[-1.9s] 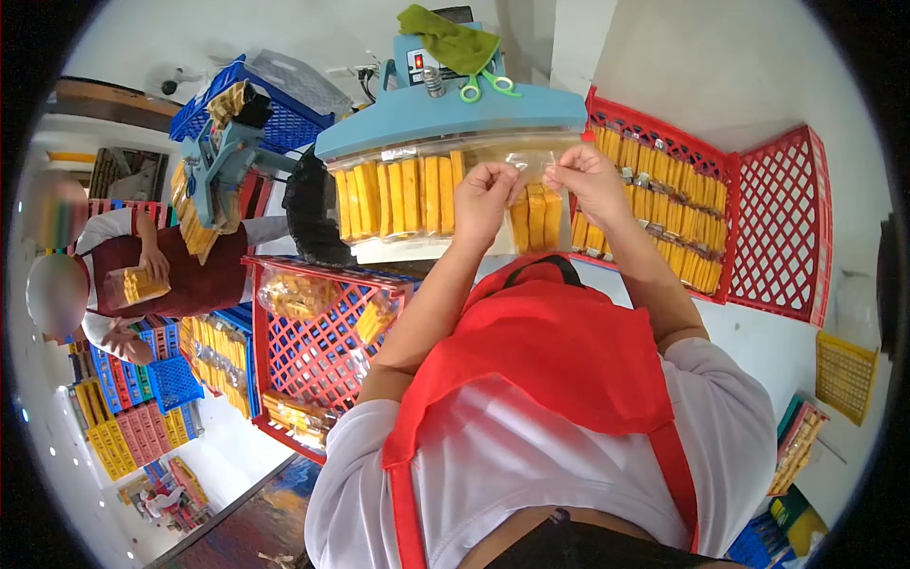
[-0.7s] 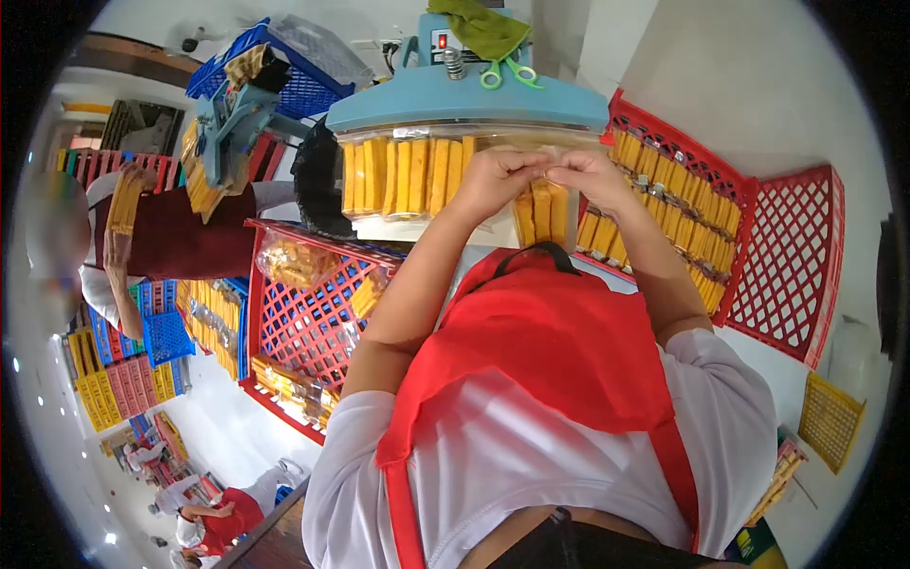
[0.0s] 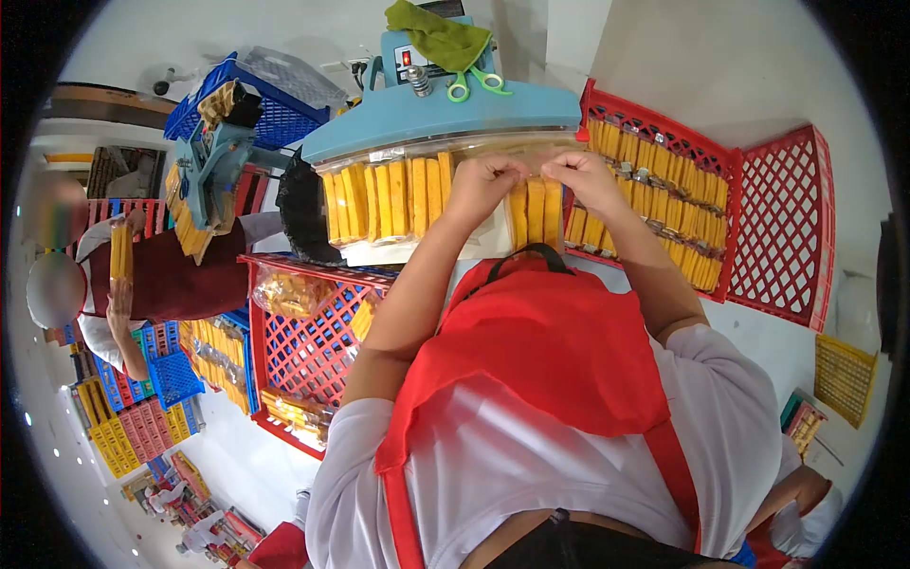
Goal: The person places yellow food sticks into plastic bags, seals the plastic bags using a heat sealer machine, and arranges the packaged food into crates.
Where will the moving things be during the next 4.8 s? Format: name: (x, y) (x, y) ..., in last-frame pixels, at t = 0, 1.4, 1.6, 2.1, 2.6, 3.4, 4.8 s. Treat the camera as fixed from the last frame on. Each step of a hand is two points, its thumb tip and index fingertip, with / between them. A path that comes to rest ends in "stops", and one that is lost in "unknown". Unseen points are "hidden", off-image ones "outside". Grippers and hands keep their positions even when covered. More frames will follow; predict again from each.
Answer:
clear bag of yellow food sticks: (536, 208) (482, 181) (476, 180) stops
clear bag of yellow food sticks: (364, 319) (364, 319) (364, 319) (364, 319) (368, 324) (371, 321) (224, 312)
left hand: (521, 179)/(525, 173) (471, 237)/(469, 202) (466, 238)/(462, 205) (356, 326)/(353, 322) (376, 308)/(372, 302) (387, 308)/(388, 305) (200, 361)/(184, 337)
right hand: (545, 172)/(543, 177) (493, 154)/(496, 146) (487, 154)/(488, 147) (510, 139)/(513, 142) (386, 150)/(397, 153) (358, 213)/(365, 215) (233, 323)/(232, 323)

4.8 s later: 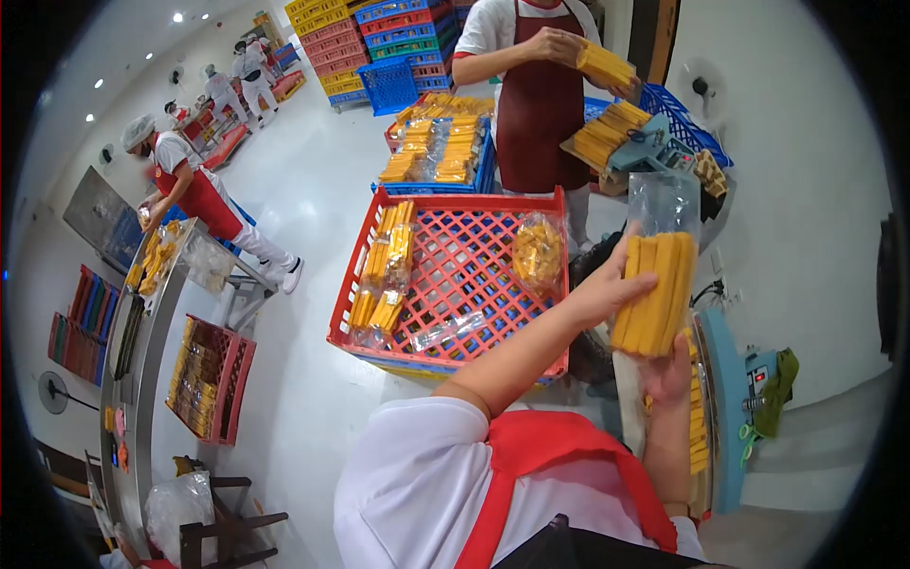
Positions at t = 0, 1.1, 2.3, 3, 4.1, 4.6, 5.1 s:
clear bag of yellow food sticks: (654, 284) (701, 311) (713, 516) (695, 520) (671, 528) stops
left hand: (652, 279)/(630, 223) (693, 297)/(694, 277) (711, 512)/(736, 496) (712, 505)/(714, 503) (701, 520)/(702, 524) (705, 512)/(708, 517) (697, 532)/(701, 534)
right hand: (682, 332)/(654, 302) (735, 326)/(722, 303) (706, 524)/(726, 529) (714, 534)/(716, 532) (695, 541)/(696, 541) (704, 537)/(703, 543) (700, 534)/(706, 534)

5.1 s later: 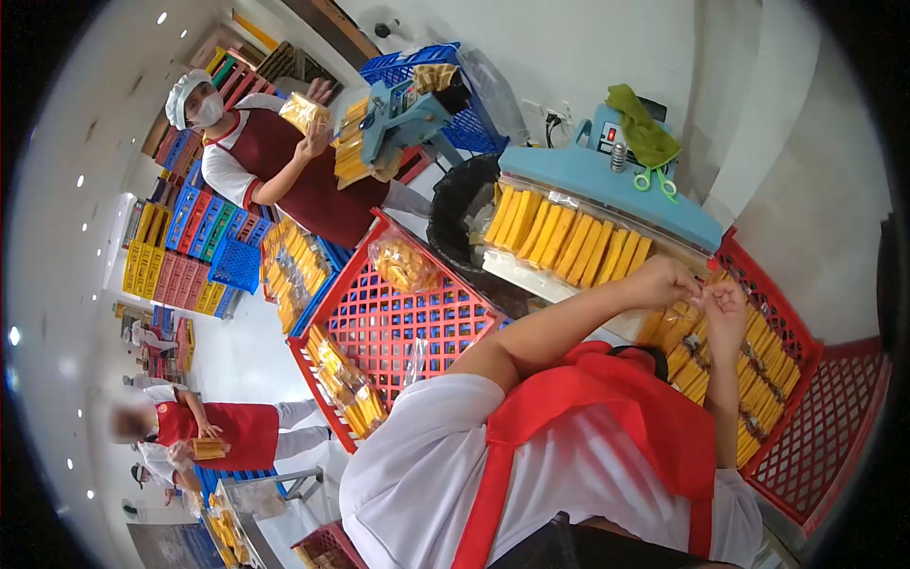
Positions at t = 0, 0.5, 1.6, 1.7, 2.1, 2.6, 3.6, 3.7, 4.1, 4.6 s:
clear bag of yellow food sticks: (670, 321) (670, 323) (667, 323) (664, 325) (669, 318) (673, 322) (661, 283) stops
left hand: (690, 299)/(697, 295) (699, 295)/(707, 290) (691, 292)/(697, 283) (692, 295)/(700, 286) (691, 288)/(693, 285) (678, 276)/(678, 272) (593, 271)/(595, 255) (535, 272)/(536, 258) (426, 301)/(427, 291) (474, 284)/(475, 267)
right hand: (705, 293)/(709, 287) (704, 301)/(700, 299) (693, 298)/(689, 297) (693, 299)/(689, 301) (700, 291)/(695, 292) (699, 281)/(695, 282) (679, 267)/(678, 263) (679, 267)/(678, 262) (680, 268)/(679, 264) (682, 268)/(682, 268)

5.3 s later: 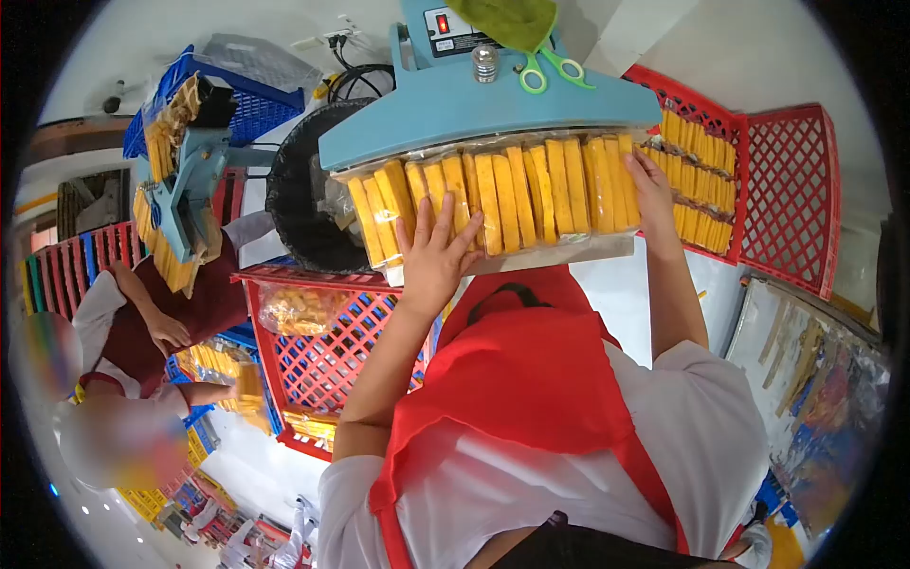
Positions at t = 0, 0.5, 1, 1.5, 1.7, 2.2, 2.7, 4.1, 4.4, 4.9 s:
left hand: (477, 256)/(479, 215) (493, 270)/(477, 211) (504, 269)/(500, 216) (467, 280)/(457, 230) (454, 266)/(445, 224) (455, 264)/(445, 225) (455, 267)/(445, 228) (451, 272)/(434, 232) (423, 300)/(393, 277) (410, 373)/(409, 375)
right hand: (629, 157)/(621, 148) (628, 156)/(620, 146) (627, 155)/(626, 144) (558, 255)/(561, 209) (557, 248)/(560, 203) (556, 249)/(560, 205) (553, 259)/(561, 211) (506, 227)/(505, 171) (384, 188)/(364, 157) (330, 172)/(329, 143)

